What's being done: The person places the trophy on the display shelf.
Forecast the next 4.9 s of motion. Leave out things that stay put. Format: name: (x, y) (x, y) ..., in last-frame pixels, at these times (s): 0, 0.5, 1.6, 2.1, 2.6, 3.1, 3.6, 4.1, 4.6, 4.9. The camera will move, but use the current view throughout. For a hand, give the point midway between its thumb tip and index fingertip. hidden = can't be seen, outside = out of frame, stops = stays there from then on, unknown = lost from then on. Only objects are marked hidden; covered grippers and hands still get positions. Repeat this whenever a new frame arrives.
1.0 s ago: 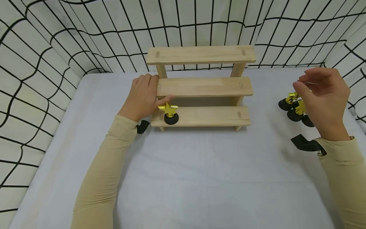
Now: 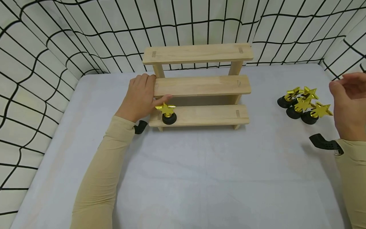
gold star trophy with black base: (317, 113) (317, 113) (318, 112) (315, 112) (315, 111) (316, 110) (318, 109) (317, 108) (318, 107) (319, 105)
right hand: (330, 77) (327, 87) (305, 106) (302, 111) (304, 111) (303, 112) (306, 111) (309, 110) (311, 107) (311, 106)

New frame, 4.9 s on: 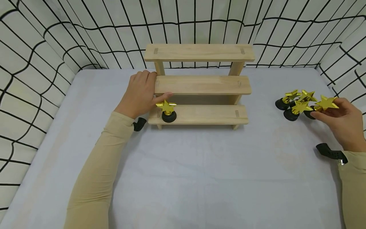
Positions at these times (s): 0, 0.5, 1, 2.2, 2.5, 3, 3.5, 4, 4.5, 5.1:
gold star trophy with black base: (321, 107) (322, 105) (328, 102) (314, 95) (306, 95) (292, 97) (280, 100) (267, 102) (255, 103) (243, 106)
right hand: (308, 109) (308, 106) (314, 102) (304, 95) (294, 99) (282, 101) (270, 104) (259, 107) (246, 109) (235, 110)

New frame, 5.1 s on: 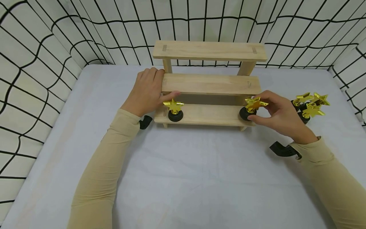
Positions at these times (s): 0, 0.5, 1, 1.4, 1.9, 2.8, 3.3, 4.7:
gold star trophy with black base: (252, 107) (243, 114) (239, 112) stops
right hand: (243, 111) (236, 117) (232, 116) (231, 117) (230, 115) (230, 114) (231, 115) (266, 98)

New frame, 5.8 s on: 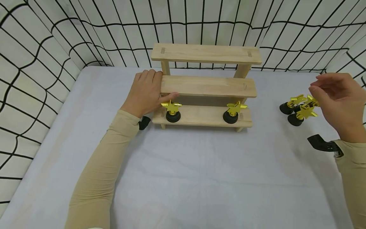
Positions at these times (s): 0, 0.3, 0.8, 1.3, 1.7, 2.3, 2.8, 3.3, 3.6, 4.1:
right hand: (305, 82) (314, 80) (318, 84) (318, 92) (314, 95) (310, 99) (308, 100) (304, 103) (302, 104) (301, 106)

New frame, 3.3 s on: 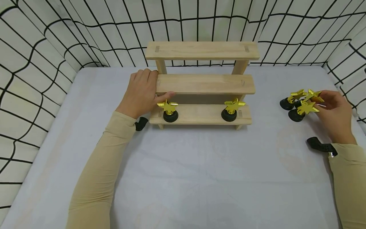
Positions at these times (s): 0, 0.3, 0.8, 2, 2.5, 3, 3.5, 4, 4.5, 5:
gold star trophy with black base: (311, 99) (311, 99) (311, 98) (312, 99) (317, 99) (323, 96) (331, 89) (328, 85) (311, 81) (289, 80)
right hand: (305, 98) (303, 100) (301, 102) (299, 102) (305, 99) (310, 96) (319, 87) (316, 83) (298, 83) (276, 83)

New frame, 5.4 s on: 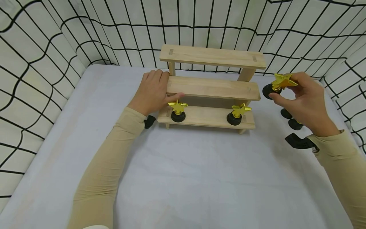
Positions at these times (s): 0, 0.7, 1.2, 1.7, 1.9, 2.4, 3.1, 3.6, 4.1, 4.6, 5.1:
gold star trophy with black base: (278, 85) (252, 78) (231, 76) (219, 71) (213, 70) (198, 68) (183, 75) (178, 77) stops
right hand: (268, 91) (242, 82) (221, 80) (210, 76) (204, 73) (190, 71) (175, 77) (169, 78) (170, 78) (170, 78) (175, 72)

